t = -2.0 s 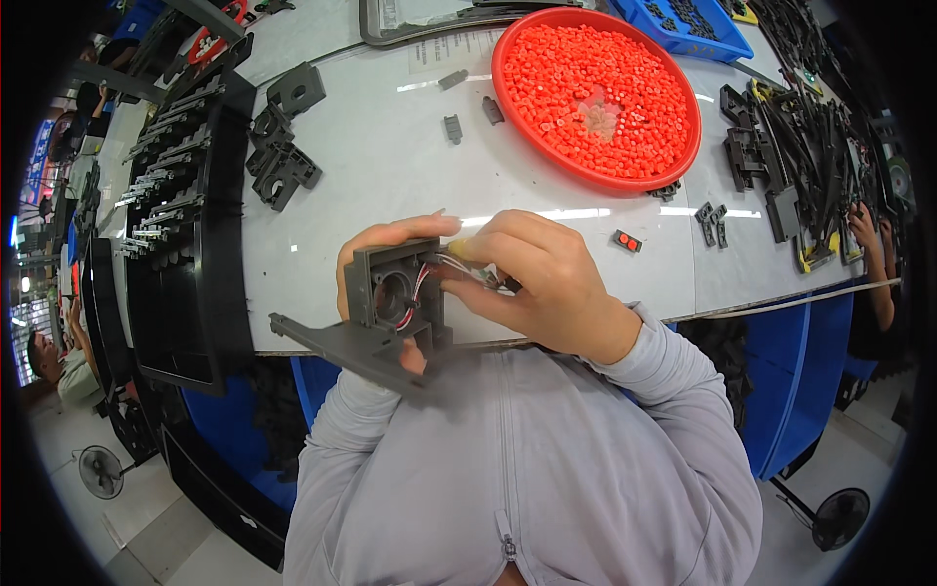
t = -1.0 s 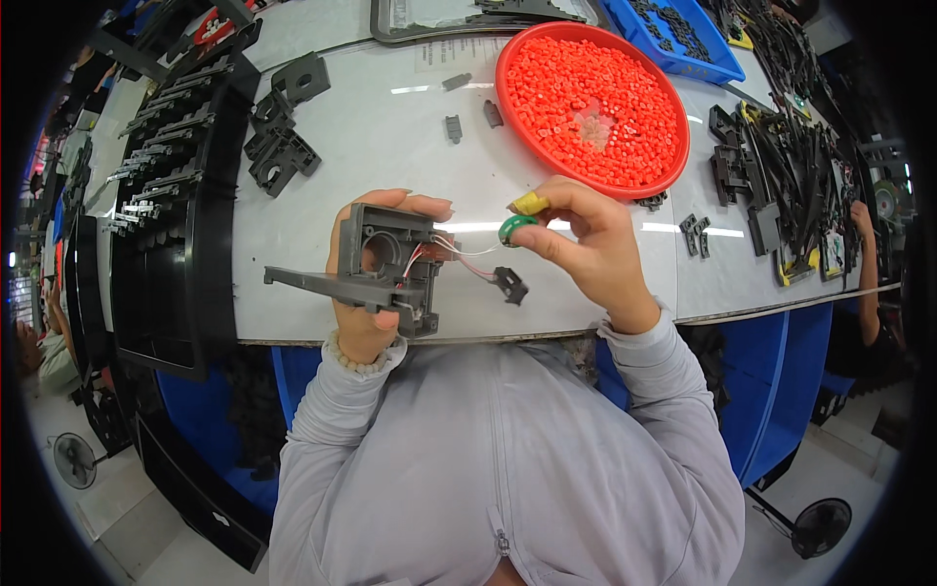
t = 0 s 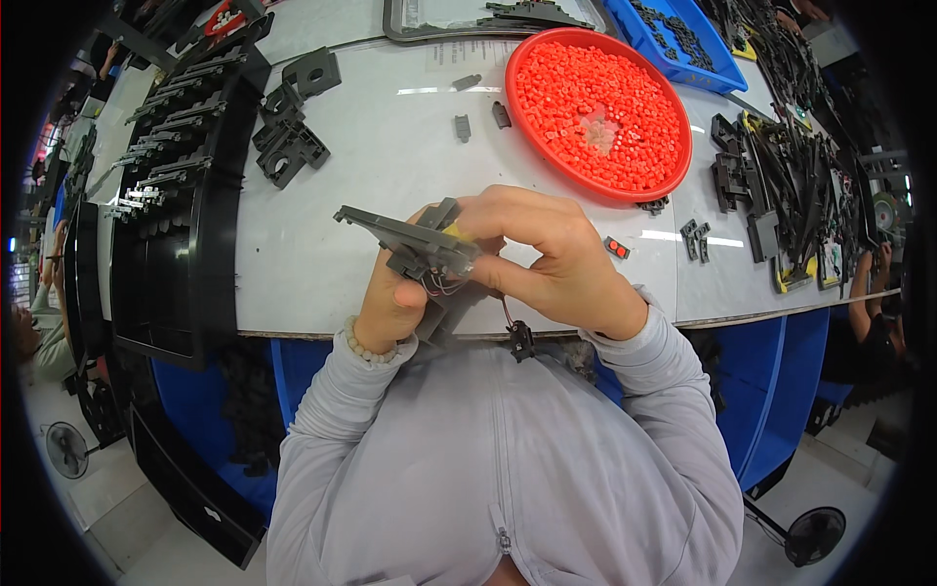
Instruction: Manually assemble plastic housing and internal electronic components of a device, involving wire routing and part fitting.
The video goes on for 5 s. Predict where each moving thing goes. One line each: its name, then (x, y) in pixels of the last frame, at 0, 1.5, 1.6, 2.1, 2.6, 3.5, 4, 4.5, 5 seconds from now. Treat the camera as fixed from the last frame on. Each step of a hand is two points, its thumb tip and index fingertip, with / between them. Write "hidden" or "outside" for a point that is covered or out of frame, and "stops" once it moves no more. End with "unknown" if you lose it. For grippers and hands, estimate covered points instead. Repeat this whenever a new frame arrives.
gray housing with long arm and green speaker: (435, 267) (392, 238) (394, 240) (392, 247) (404, 251) (415, 252) (419, 264) (419, 250) (433, 243)
left hand: (391, 301)/(460, 208) (383, 210)/(383, 161) (384, 212)/(381, 162) (389, 224)/(371, 167) (404, 231)/(385, 173) (421, 235)/(408, 190) (415, 243)/(409, 201) (422, 229)/(414, 186) (428, 225)/(422, 179)
right hand: (468, 270)/(451, 238) (493, 273)/(505, 231) (490, 276)/(499, 236) (475, 274)/(461, 271) (474, 278)/(476, 291) (453, 276)/(450, 276) (455, 284)/(433, 249) (462, 296)/(477, 222) (465, 286)/(467, 239)

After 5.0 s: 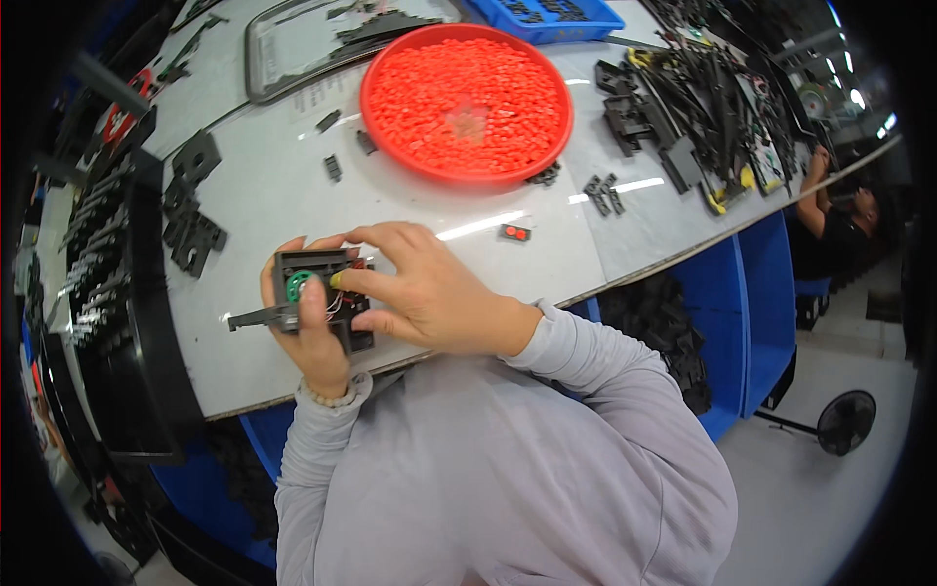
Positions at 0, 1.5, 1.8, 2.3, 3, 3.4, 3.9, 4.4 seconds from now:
gray housing with long arm and green speaker: (322, 293) (302, 316) (306, 308) (303, 307) (293, 314) (293, 314) (289, 318) (285, 322)
flat gray housing cover: hidden (406, 259) (404, 260) (346, 306) (328, 313) (300, 310) (301, 312) (293, 319)
left hand: (309, 280)/(298, 236) (285, 301)/(289, 250) (286, 296)/(292, 245) (237, 368)/(299, 243) (280, 369)/(307, 249) (225, 372)/(281, 249) (224, 380)/(283, 255) (227, 383)/(277, 264)
right hand: (366, 323)/(352, 278) (397, 258)/(393, 213) (403, 269)/(386, 218) (363, 331)/(322, 257) (346, 349)/(302, 287) (356, 377)/(316, 257) (352, 376)/(323, 263) (347, 386)/(310, 267)

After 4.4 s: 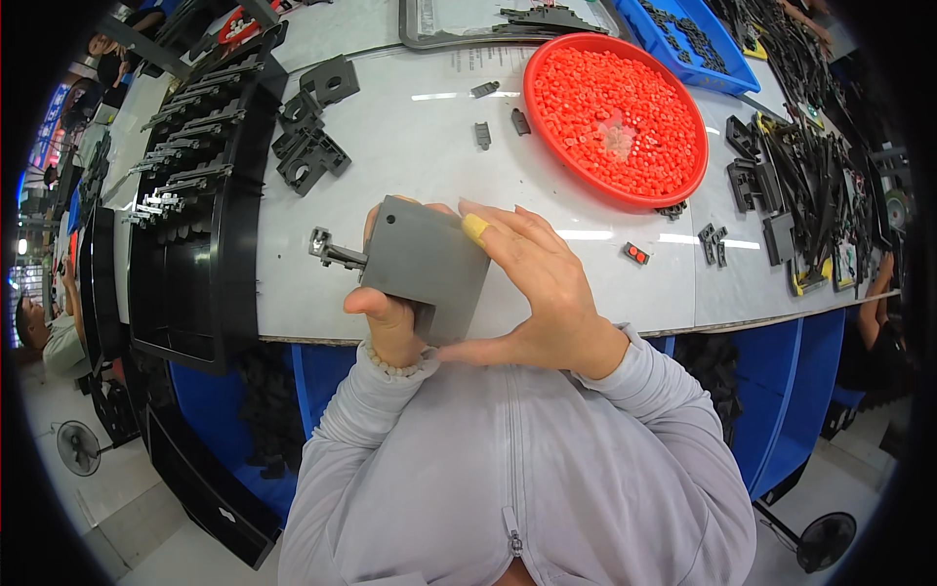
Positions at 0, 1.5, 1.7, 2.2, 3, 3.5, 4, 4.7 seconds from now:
gray housing with long arm and green speaker: (419, 267) (441, 228) (439, 217) (407, 226) (202, 266) (200, 266) stops
flat gray housing cover: (429, 267) (444, 229) (440, 224) (398, 233) hidden hidden hidden hidden
long gray plastic arm with wired components: hidden hidden hidden hidden hidden hidden (559, 12) outside
left hand: (338, 311)/(417, 208) (386, 217)/(429, 174) (390, 201)/(433, 175) (351, 204)/(415, 178) (221, 263)/(215, 244) (219, 294)/(222, 273) (193, 320)/(178, 292) (332, 179)/(295, 148)
right hand: (453, 350)/(470, 221) (489, 215)/(465, 199) (447, 278)/(479, 174) (444, 304)/(464, 176) (499, 263)/(505, 189) (537, 286)/(527, 225) (565, 25)/outside outside

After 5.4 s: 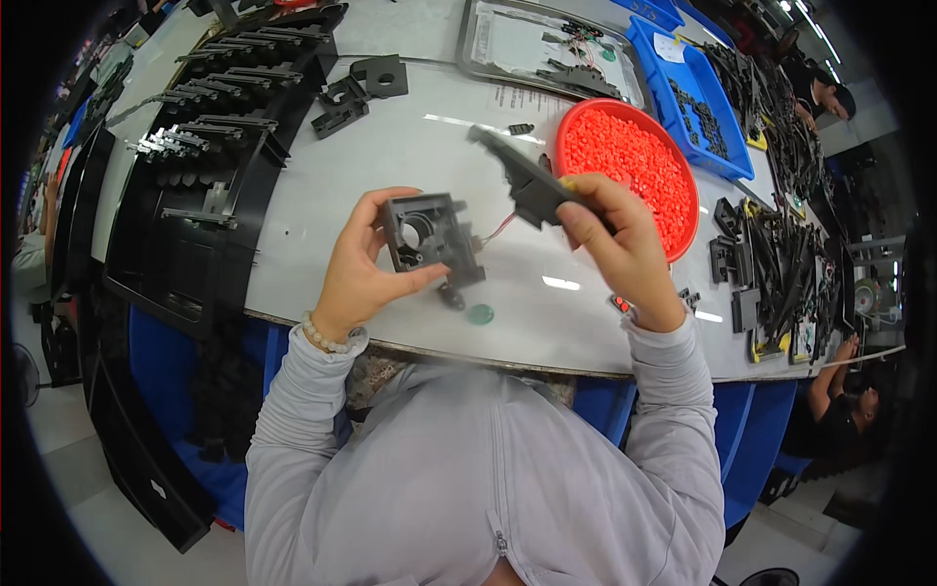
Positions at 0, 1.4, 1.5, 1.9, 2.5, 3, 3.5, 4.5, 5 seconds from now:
gray open housing with round hole: (432, 239) (491, 280) (488, 279) (521, 290) (520, 287) (515, 282) stops
long gray plastic arm with wired components: (536, 182) (490, 250) (481, 242) (486, 236) (492, 231) (484, 292) (502, 295) (498, 302) (493, 295)
small gray insert with two red buttons: (621, 303) (621, 303) (621, 303) (604, 297) (570, 286) (536, 292) (525, 290) (502, 284) (508, 286)
left hand: (437, 268)/(410, 189) (520, 313)/(506, 224) (514, 303)/(500, 217) (513, 308)/(519, 230) (519, 296)/(533, 236) (513, 357)/(513, 203) (529, 357)/(527, 212) (524, 355)/(510, 210) (518, 361)/(508, 208)
right hand: (560, 213)/(554, 190) (627, 292)/(629, 237) (642, 302)/(650, 266) (619, 317)/(618, 298) (582, 300)/(590, 283) (564, 316)/(553, 292) (547, 326)/(540, 298) (525, 319)/(526, 301) (538, 316)/(533, 297)

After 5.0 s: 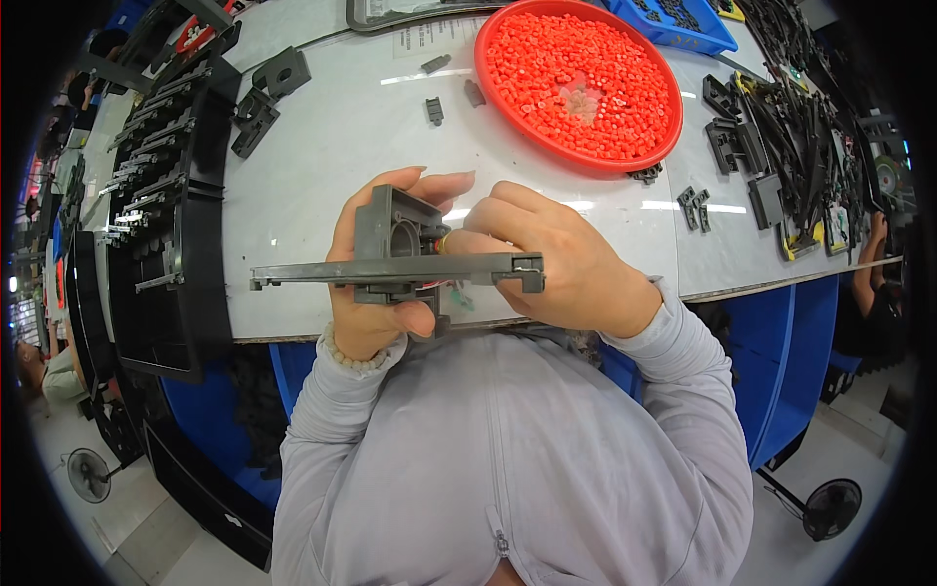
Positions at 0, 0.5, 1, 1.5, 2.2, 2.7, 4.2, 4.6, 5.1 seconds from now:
gray open housing with round hole: (400, 252) (395, 253) (396, 258) (395, 256) (379, 231) (372, 235) (378, 239) stops
long gray plastic arm with wired components: (395, 271) (378, 264) (385, 283) (382, 275) (300, 198) (285, 194) (333, 234) (335, 243) (360, 251)
small gray insert with two red buttons: (441, 245) (440, 246) (439, 248) (436, 248) (421, 223) (422, 231) (421, 227) (416, 229) hidden
left hand: (431, 348)/(405, 160) (416, 334)/(398, 165) (414, 354)/(400, 170) (405, 336)/(394, 170) (336, 273)/(371, 137) (317, 268)/(368, 142) (384, 278)/(370, 158) (381, 276)/(374, 155) (401, 280)/(383, 154)
right hand: (488, 270)/(472, 250) (477, 265)/(451, 242) (475, 268)/(457, 248) (468, 267)/(454, 249) (475, 260)/(470, 175) (457, 305)/(443, 284) (511, 239)/(517, 198) (489, 242)/(480, 210) (482, 241)/(475, 216)

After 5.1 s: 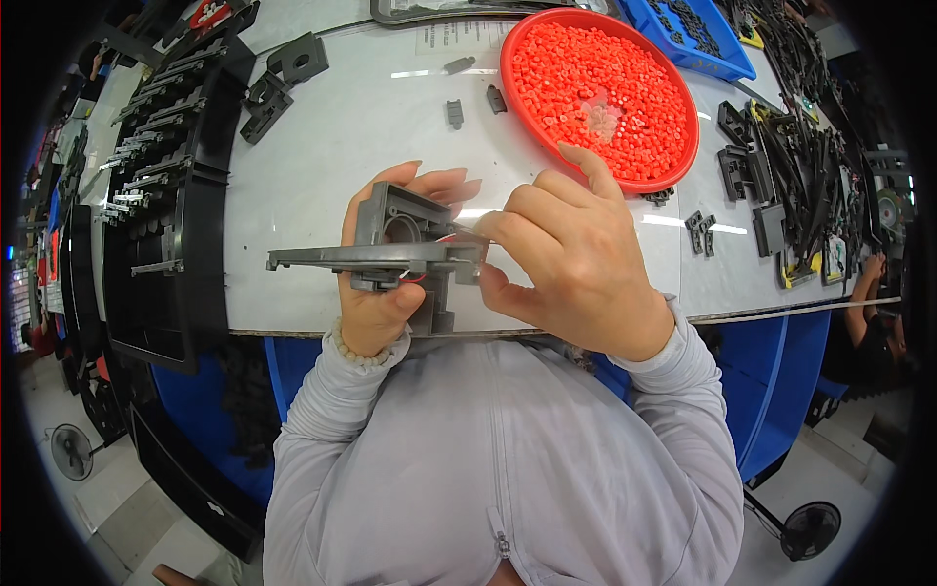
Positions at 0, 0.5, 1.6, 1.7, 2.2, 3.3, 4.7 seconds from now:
gray open housing with round hole: (403, 249) (412, 256) (408, 267) (407, 267) (405, 272) (419, 261) (409, 256)
long gray plastic arm with wired components: (378, 259) (387, 279) (341, 298) (340, 298) (332, 302) (387, 289) (331, 271)
left hand: (423, 296)/(404, 157) (437, 309)/(416, 166) (410, 322)/(393, 174) (409, 322)/(392, 174) (405, 327)/(385, 175) (438, 305)/(405, 179) (400, 304)/(397, 164)
right hand: (499, 256)/(496, 232) (501, 271)/(492, 235) (479, 263)/(501, 250) (479, 264)/(502, 251) (476, 270)/(499, 256) (483, 262)/(487, 242) (480, 266)/(486, 235)

